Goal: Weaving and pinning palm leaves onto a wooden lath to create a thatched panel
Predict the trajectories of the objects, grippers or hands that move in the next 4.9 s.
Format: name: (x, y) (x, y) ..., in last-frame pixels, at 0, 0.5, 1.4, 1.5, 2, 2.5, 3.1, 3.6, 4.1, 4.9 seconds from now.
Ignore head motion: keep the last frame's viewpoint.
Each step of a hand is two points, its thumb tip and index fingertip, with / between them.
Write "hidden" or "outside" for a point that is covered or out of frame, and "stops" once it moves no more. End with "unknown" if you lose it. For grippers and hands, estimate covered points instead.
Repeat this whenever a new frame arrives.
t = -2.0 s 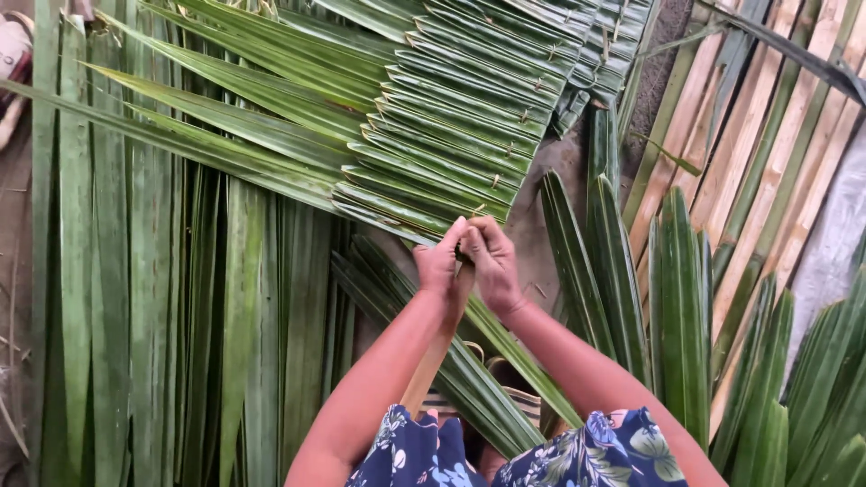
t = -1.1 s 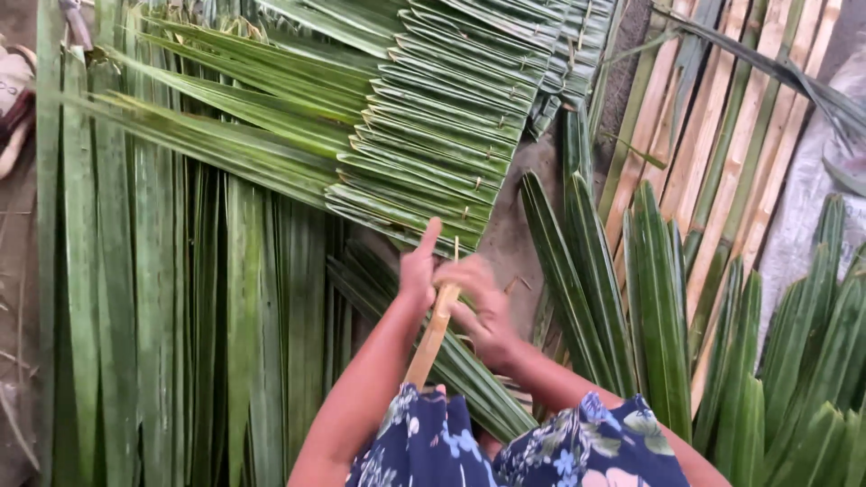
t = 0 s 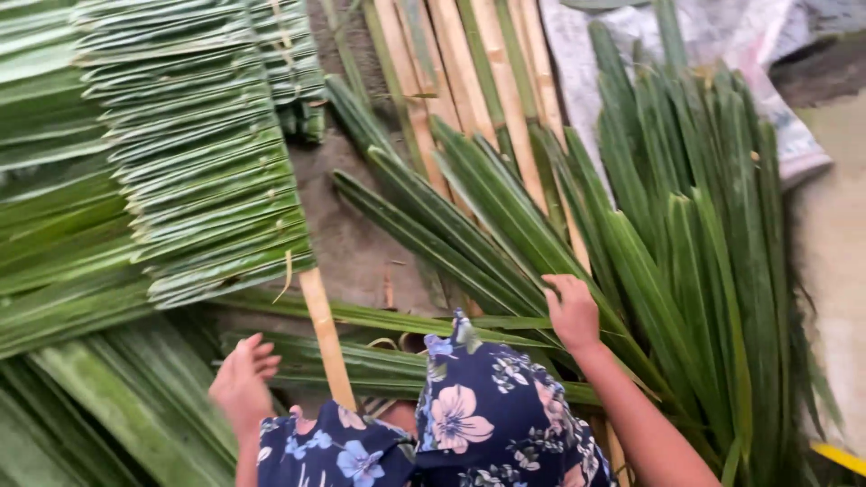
long green palm leaf: (521, 237) (521, 237) (473, 218) (487, 236) (472, 189) (405, 160) (424, 155) (418, 151) (188, 240) (341, 290)
long green palm leaf: (521, 223) (519, 220) (499, 210) (541, 204) (478, 147) (488, 126) (457, 138) (452, 133) (177, 195) (322, 275)
left hand: (244, 346)/(258, 337) (251, 324)/(262, 302) (475, 211)/(463, 197) (471, 208)/(462, 199) (407, 122)/(463, 124) (417, 163)/(405, 148) (469, 186)/(451, 165) (462, 192)/(442, 176) (70, 303)/(79, 281) (301, 282)/(301, 295)
right hand: (550, 292)/(545, 279) (533, 255)/(540, 233) (546, 252)/(545, 244) (578, 235)/(578, 226) (511, 236)/(515, 232) (513, 166)/(512, 171) (482, 188)/(482, 188) (481, 185)/(482, 186) (274, 246)/(267, 237) (330, 295)/(333, 286)

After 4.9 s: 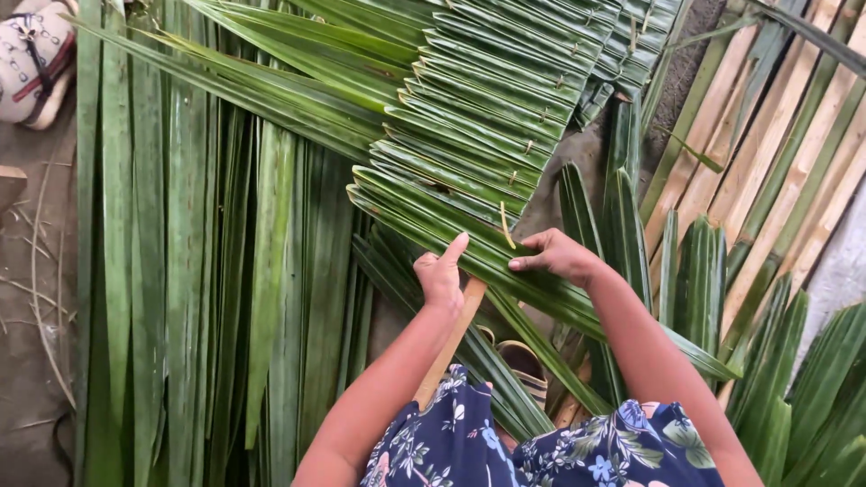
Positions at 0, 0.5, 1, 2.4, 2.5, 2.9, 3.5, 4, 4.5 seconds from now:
long green palm leaf: (474, 262) (477, 258) (481, 258) (462, 247) (462, 246) (463, 247) (386, 218) (383, 222) (381, 224)
long green palm leaf: (480, 242) (484, 238) (488, 239) (457, 224) (456, 225) (463, 224) (393, 196) (390, 199) (387, 199)
left hand: (466, 236)/(454, 245) (468, 239)/(457, 243) (489, 234)/(471, 228) (491, 232)/(474, 233) (487, 234)/(473, 235) (478, 237)/(484, 269) (362, 207)/(369, 217) (486, 225)/(469, 229) (485, 225)/(466, 235)
right hand: (500, 274)/(504, 267) (505, 267)/(509, 259) (507, 264)/(512, 257) (489, 240)/(493, 244) (483, 235)/(487, 236) (489, 235)/(493, 236) (498, 239)/(504, 236) (498, 238)/(505, 232) (512, 223)/(522, 215)

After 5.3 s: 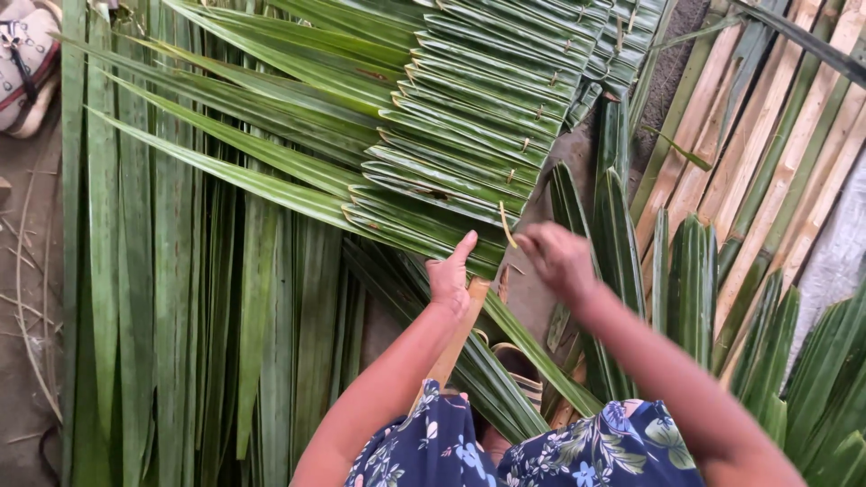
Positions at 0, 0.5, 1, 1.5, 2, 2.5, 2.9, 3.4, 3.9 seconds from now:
long green palm leaf: (376, 203) (376, 199) (374, 196) (374, 193) (373, 196) (362, 195) (360, 193) (367, 194) (368, 195)
thin pale stitching strip: (506, 225) (503, 222) (500, 223) (498, 221) (499, 217) (497, 225) (494, 228) (487, 227) (494, 223)
left hand: (467, 238)/(449, 248) (476, 231)/(462, 238) (476, 233)/(464, 238) (474, 229)/(470, 238) (467, 227)/(455, 230) (468, 226)/(449, 224) (465, 221)/(440, 215) (464, 223)/(446, 223) (463, 228)/(445, 234)
right hand: (516, 243)/(524, 238) (507, 256)/(500, 252) (494, 252)/(494, 247) (496, 245)/(494, 244) (523, 232)/(510, 233) (489, 184)/(477, 196) (475, 184)/(468, 198) (483, 198)/(481, 213) (511, 214)/(503, 216)

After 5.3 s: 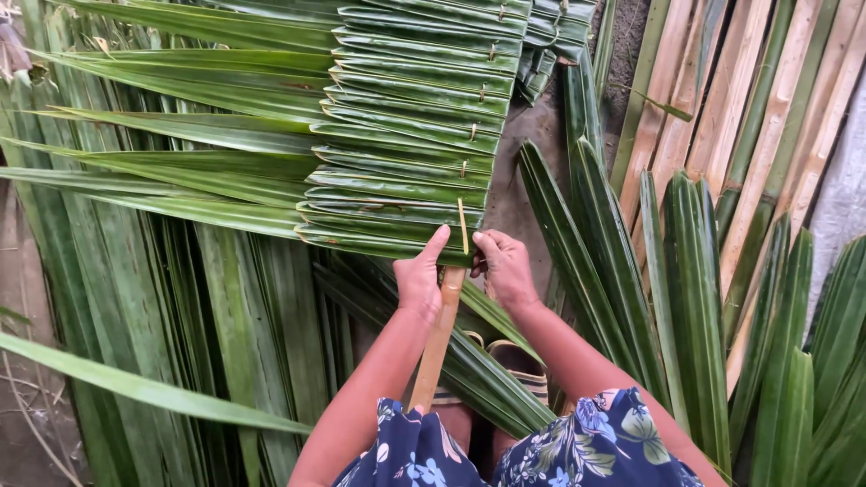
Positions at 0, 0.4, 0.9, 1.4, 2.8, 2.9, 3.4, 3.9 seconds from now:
thatched palm panel on a wooden lath: (413, 115) (411, 117) (412, 113) (410, 109) (414, 102) (413, 95) (412, 104) (414, 104)
long green palm leaf: (325, 233) (323, 234) (356, 236) (345, 228) (331, 219) (331, 214) (335, 216) (338, 216)
thin pale stitching strip: (463, 226) (463, 227) (461, 218) (459, 216) (454, 204) (469, 188) (455, 217) (444, 221)
left hand: (459, 229)/(441, 227) (451, 227)/(430, 222) (449, 224)/(428, 217) (445, 215)/(427, 216) (430, 217)/(414, 220) (430, 225)/(413, 228) (441, 216)/(419, 219) (445, 216)/(424, 219)
right hand: (473, 234)/(467, 242) (483, 221)/(477, 229) (460, 223)/(473, 227) (470, 209)/(472, 221) (473, 183)/(446, 175) (483, 164)/(469, 147) (449, 208)/(456, 207) (444, 216)/(449, 217)

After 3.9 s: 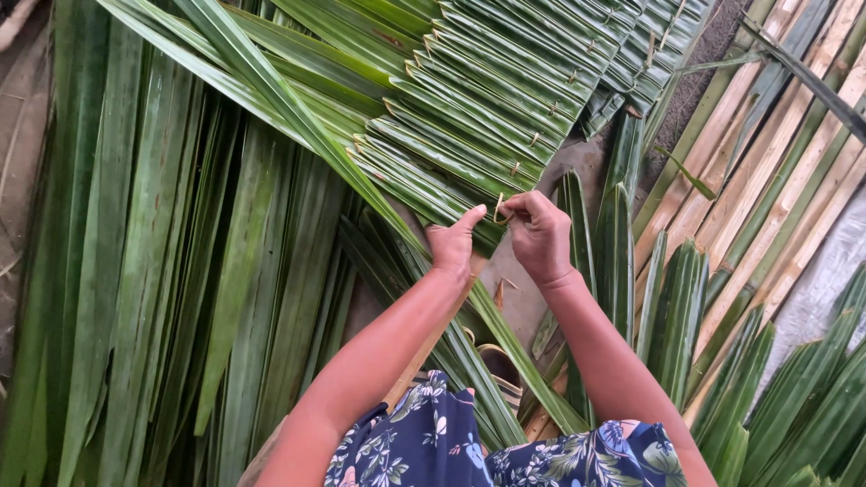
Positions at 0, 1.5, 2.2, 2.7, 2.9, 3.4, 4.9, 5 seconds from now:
thin pale stitching strip: (499, 211) (488, 201) (485, 201) (483, 201) (484, 201) (489, 200) (480, 234) (478, 230)
right hand: (500, 206)/(506, 208) (480, 228)/(489, 222) (495, 216)/(496, 213) (490, 220)/(484, 220) (488, 220)/(485, 220) (484, 222)/(487, 225) (505, 238)/(501, 247) (502, 235)/(498, 243)

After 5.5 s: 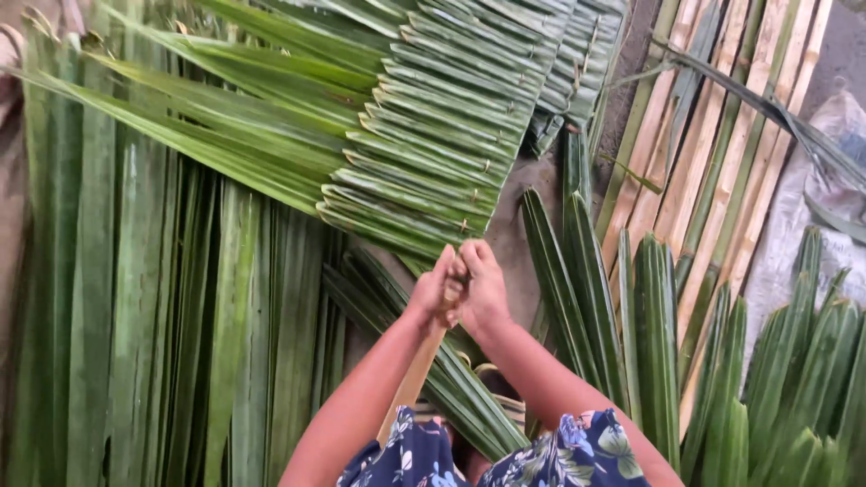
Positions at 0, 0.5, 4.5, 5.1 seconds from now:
thatched palm panel on a wooden lath: (436, 135) (448, 123) (479, 125) (479, 125)
long green palm leaf: (345, 223) (349, 227) (382, 210) (382, 210)
long green palm leaf: (350, 203) (354, 207) (390, 189) (390, 189)
left hand: (455, 252)/(469, 280) (448, 253)/(460, 283) (42, 355)/(40, 342) (414, 383)/(422, 373)
right hand: (467, 241)/(463, 252) (507, 223)/(503, 225) unknown

